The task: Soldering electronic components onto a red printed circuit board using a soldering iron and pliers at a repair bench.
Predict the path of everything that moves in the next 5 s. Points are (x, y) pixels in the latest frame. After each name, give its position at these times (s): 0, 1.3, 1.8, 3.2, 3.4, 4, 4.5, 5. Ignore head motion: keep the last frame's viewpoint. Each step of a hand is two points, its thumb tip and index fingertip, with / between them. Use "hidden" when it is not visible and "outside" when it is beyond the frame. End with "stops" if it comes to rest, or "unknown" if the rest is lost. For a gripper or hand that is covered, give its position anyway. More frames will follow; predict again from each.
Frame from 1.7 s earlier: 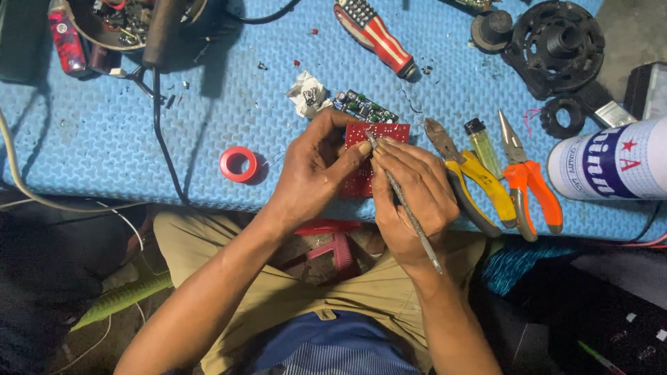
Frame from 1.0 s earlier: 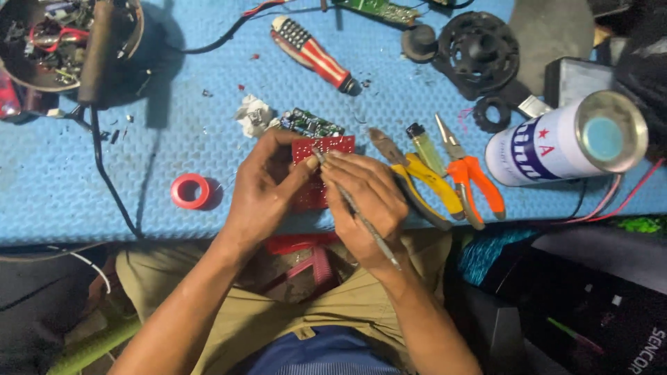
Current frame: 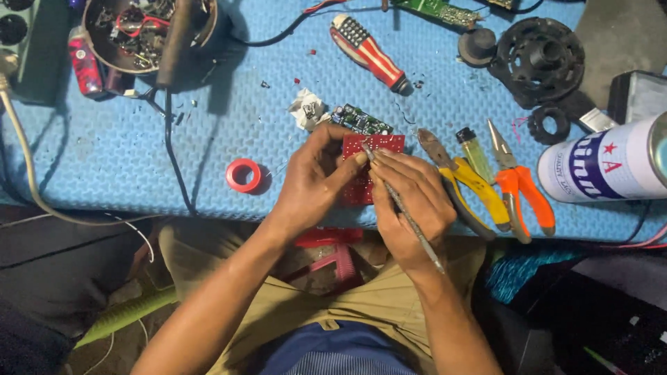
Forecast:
red printed circuit board: (367, 167) (372, 168) (369, 170) (377, 173) (375, 170) (382, 170) (386, 181) (385, 184)
thin metal scraping tool: (404, 210) (400, 204) (401, 202) (415, 209) (429, 215) (577, 129) (481, 105) hidden
left hand: (364, 158)/(360, 140) (364, 156)/(363, 135) (363, 159)/(362, 139) (367, 164)/(367, 143) (362, 162)/(367, 143) (365, 162)/(360, 139) (373, 167)/(372, 156) (334, 215)/(335, 207)
right hand: (372, 168)/(370, 163) (375, 166)/(374, 161) (373, 165)/(371, 160) (392, 168)/(391, 161) (406, 168)/(406, 159) (529, 124)/(547, 102) (482, 122)/(488, 103) (379, 75)/(376, 58)

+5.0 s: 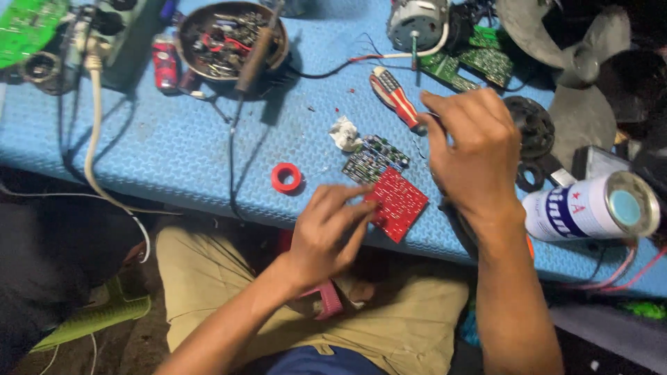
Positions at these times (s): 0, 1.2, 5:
wooden-handled soldering iron: (260, 47) (271, 86) hidden
left hand: (371, 214)/(376, 205) (201, 244)/(194, 235) (323, 355)/(327, 340)
right hand: (420, 111)/(422, 98) (302, 146)/(288, 116) (501, 297)/(474, 277)

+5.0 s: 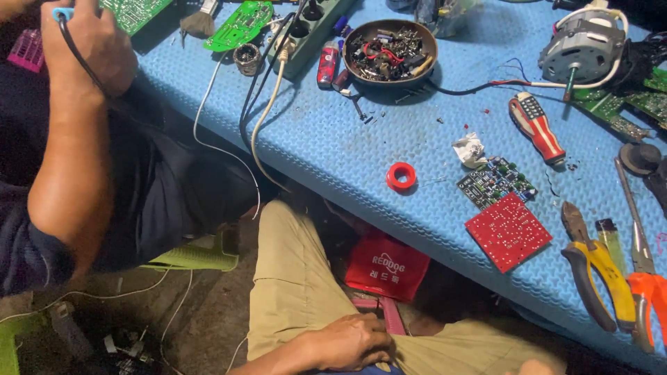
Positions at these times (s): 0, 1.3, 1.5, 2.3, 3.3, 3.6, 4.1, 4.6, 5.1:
wooden-handled soldering iron: hidden (393, 307) (392, 308) (386, 304) (452, 210) (452, 207) stops
black power plug: (312, 12) (312, 12) (312, 12) (312, 12) (312, 12) outside outside outside hidden
left hand: (388, 358)/(393, 346) (378, 287)/(385, 270) (377, 287)/(384, 270) (377, 290)/(381, 279) (320, 9)/outside (313, 19)/(305, 9) (317, 18)/(306, 9) (316, 15)/(308, 10) outside
right hand: (631, 374)/(595, 339) (394, 336)/(409, 340) (392, 337)/(406, 340) (388, 334)/(399, 334) (427, 231)/(442, 225) (428, 227)/(443, 219) (431, 224)/(442, 219) stops

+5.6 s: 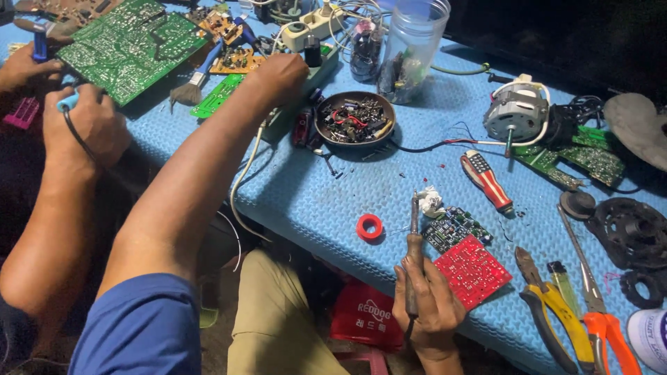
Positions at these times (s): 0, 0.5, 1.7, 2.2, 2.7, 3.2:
left hand: (296, 83)/(292, 90) (298, 77)/(287, 87) (305, 62)/(302, 70) (309, 58)/(304, 68) (305, 62)/(306, 65) (304, 61)/(305, 71)

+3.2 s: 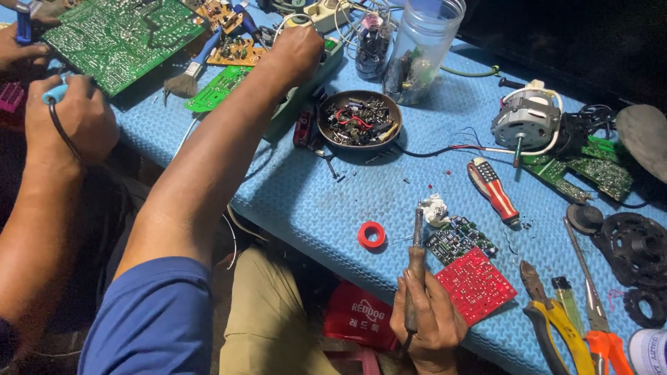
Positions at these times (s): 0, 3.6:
left hand: (307, 55)/(308, 65) (313, 73)/(310, 78)
right hand: (402, 276)/(408, 274) (406, 281)/(415, 254)

